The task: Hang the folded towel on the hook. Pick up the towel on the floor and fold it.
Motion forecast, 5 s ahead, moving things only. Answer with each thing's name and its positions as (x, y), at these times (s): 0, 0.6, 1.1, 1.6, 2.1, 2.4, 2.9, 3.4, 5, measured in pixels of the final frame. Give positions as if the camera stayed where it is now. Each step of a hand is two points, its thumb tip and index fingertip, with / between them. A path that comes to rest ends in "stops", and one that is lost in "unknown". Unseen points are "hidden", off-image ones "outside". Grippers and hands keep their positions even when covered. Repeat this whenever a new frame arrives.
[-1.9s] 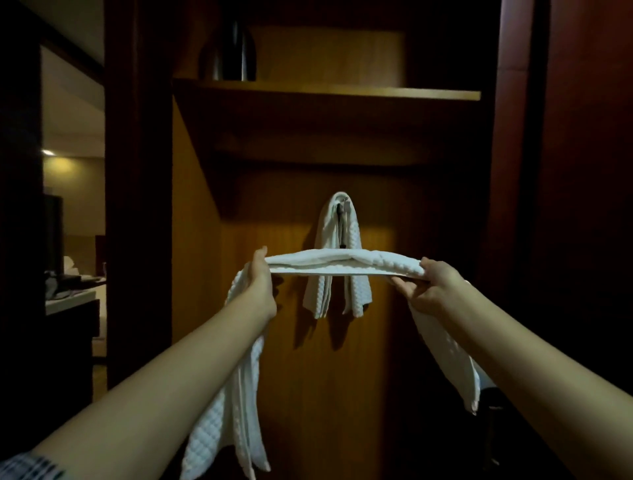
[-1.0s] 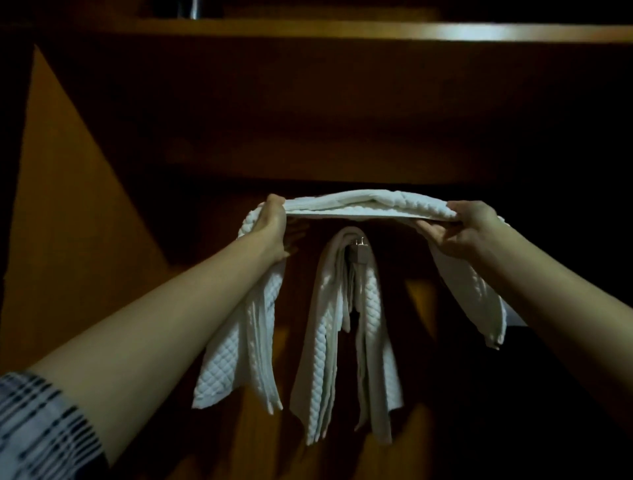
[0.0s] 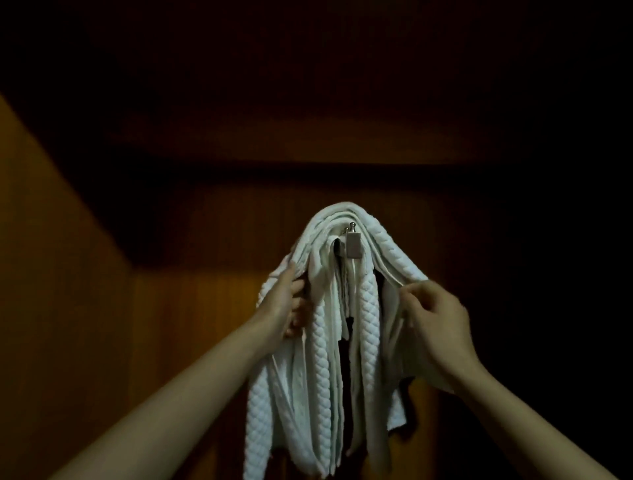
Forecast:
left hand: (298, 264)/(323, 283) (309, 349)/(258, 306) (279, 305)/(286, 293) (306, 350)/(311, 336) outside/(311, 455) outside unknown
right hand: (406, 290)/(399, 293) (392, 306)/(425, 262) (439, 333)/(440, 315) (356, 363)/(369, 329) outside/(366, 450) outside unknown

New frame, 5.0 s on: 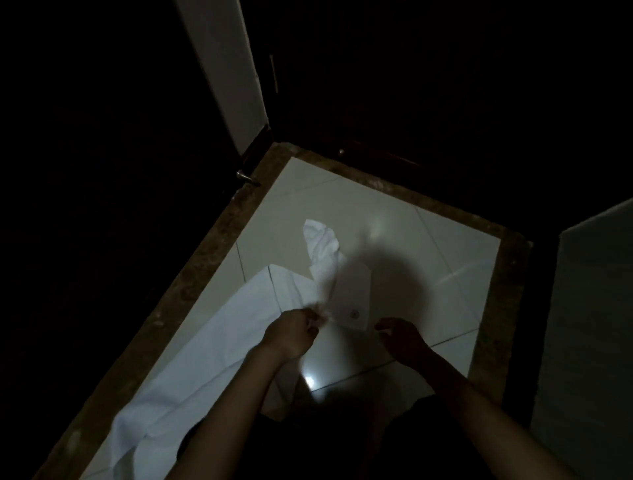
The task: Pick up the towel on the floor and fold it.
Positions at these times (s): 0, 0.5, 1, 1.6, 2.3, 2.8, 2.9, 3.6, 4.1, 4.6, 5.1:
small white towel with red flower emblem: (338, 275) (338, 275) (338, 275) (339, 281) (347, 299) hidden hidden hidden hidden hidden hidden
left hand: (316, 325)/(319, 314) (307, 300)/(304, 283) (312, 311)/(309, 293) (303, 315)/(304, 301) (343, 248)/(372, 212) unknown

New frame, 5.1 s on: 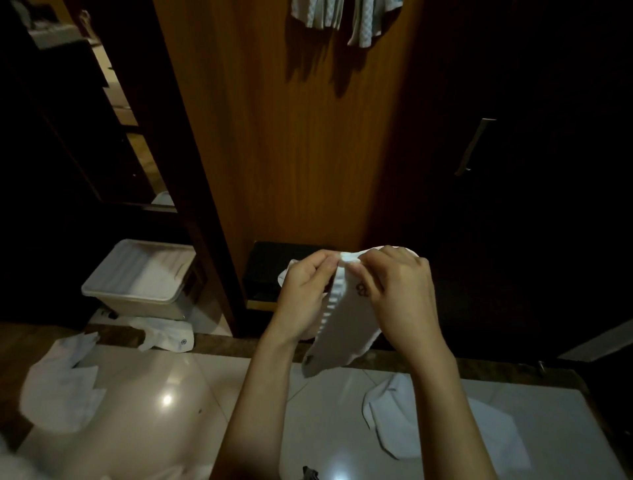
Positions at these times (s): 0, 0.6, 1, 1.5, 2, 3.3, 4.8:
small white towel with red flower emblem: (346, 319) (340, 326) (330, 323) (334, 322) (333, 317) (342, 301) (336, 306)
left hand: (334, 254)/(355, 260) (347, 262)/(356, 258) (309, 251)/(322, 252) (294, 273)/(307, 277) (296, 262)/(307, 263) (301, 240)/(312, 245) (294, 242)/(309, 247)
right hand: (352, 261)/(356, 270) (357, 274)/(352, 276) (366, 294)/(380, 306) (374, 299)/(371, 284) (383, 282)/(388, 281) (348, 330)/(346, 319) (351, 362)/(361, 353)

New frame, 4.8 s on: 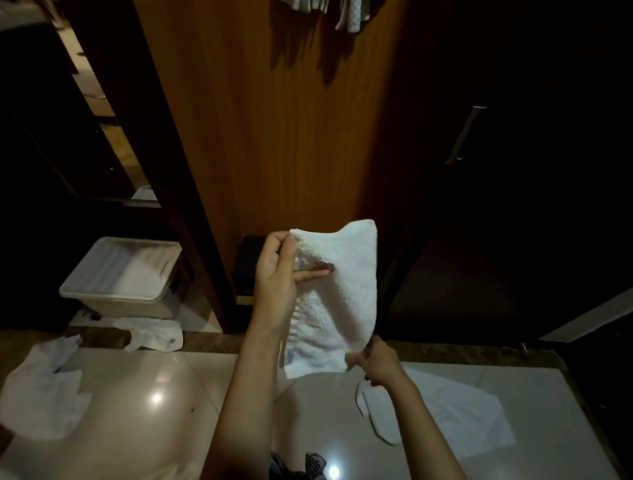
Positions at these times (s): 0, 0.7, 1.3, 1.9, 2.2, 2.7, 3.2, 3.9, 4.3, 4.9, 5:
small white towel with red flower emblem: (333, 300) (329, 304) (319, 320) (329, 310) (340, 322) (355, 307) (340, 286) (273, 271) (268, 273) (268, 260) (270, 248)
left hand: (291, 236)/(306, 241) (305, 244)/(309, 244) (319, 260)/(330, 252) (340, 256)/(361, 253) (374, 307)/(366, 259) (382, 320)/(376, 267) (345, 253)/(342, 243) (230, 245)/(233, 248) (212, 254)/(231, 241) (208, 241)/(230, 228) (209, 233)/(226, 221)
right hand: (349, 355)/(358, 346) (368, 259)/(371, 246) (343, 295)/(341, 283) (349, 262)/(358, 263) (346, 258)/(358, 233) (366, 233)/(390, 214) (337, 261)/(336, 242) (339, 298)/(340, 274) (346, 269)/(339, 270) (345, 260)/(335, 243) (362, 244)/(347, 247)

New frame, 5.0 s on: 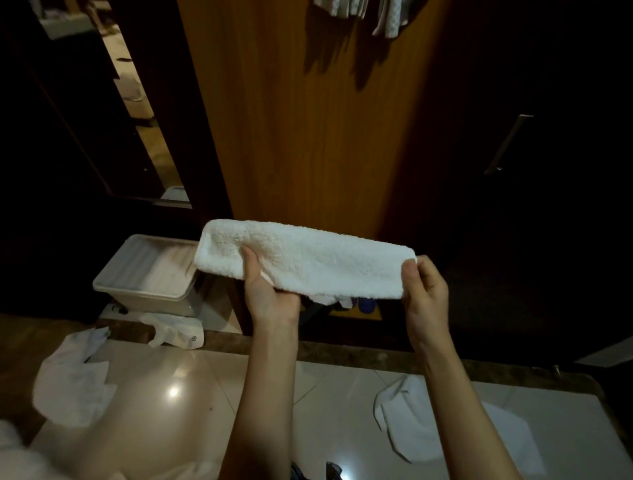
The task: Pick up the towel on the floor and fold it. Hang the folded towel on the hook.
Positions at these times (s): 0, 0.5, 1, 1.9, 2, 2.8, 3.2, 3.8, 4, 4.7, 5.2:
small white towel with red flower emblem: (307, 259) (310, 149) (347, 9) outside outside outside outside outside outside outside hidden
left hand: (247, 241)/(263, 229) (256, 140)/(250, 145) (266, 3)/(260, 28) unknown
right hand: (403, 259)/(387, 262) (414, 154)/(415, 138) (452, 39)/(445, 29) outside outside outside outside outside outside (454, 150)/(459, 157) (529, 302)/(524, 308)

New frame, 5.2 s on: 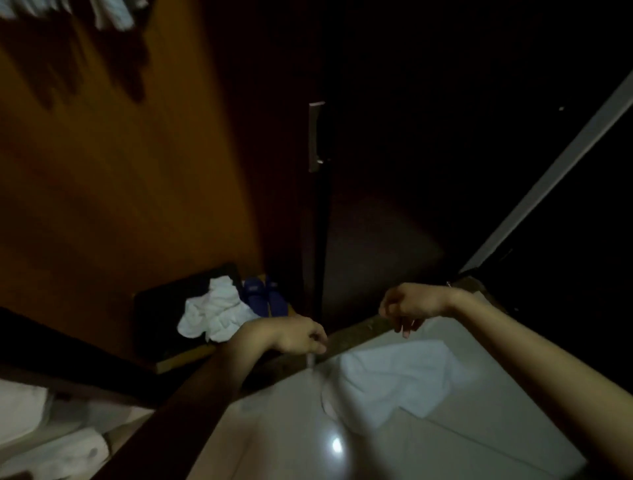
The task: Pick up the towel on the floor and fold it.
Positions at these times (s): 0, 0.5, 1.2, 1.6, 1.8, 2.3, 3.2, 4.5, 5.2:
white waffle towel with embossed logo: (391, 381) (391, 381) (391, 381) (391, 381) (392, 383) (375, 378) (332, 326) (221, 335) (166, 334)
left hand: (327, 347)/(329, 339) (362, 416)/(361, 407) (328, 423)/(328, 417) (323, 427)/(321, 418) (323, 425)/(324, 418) (358, 407)/(349, 371) (305, 239)/(294, 252) outside/(3, 264) (44, 294)/(69, 297)
right hand: (384, 312)/(383, 317) (412, 398)/(409, 390) (360, 431)/(356, 425) (356, 450)/(356, 441) (358, 421)/(359, 420) (355, 370)/(364, 375) (363, 304)/(374, 289) (250, 214)/(226, 201) (140, 278)/(101, 286)

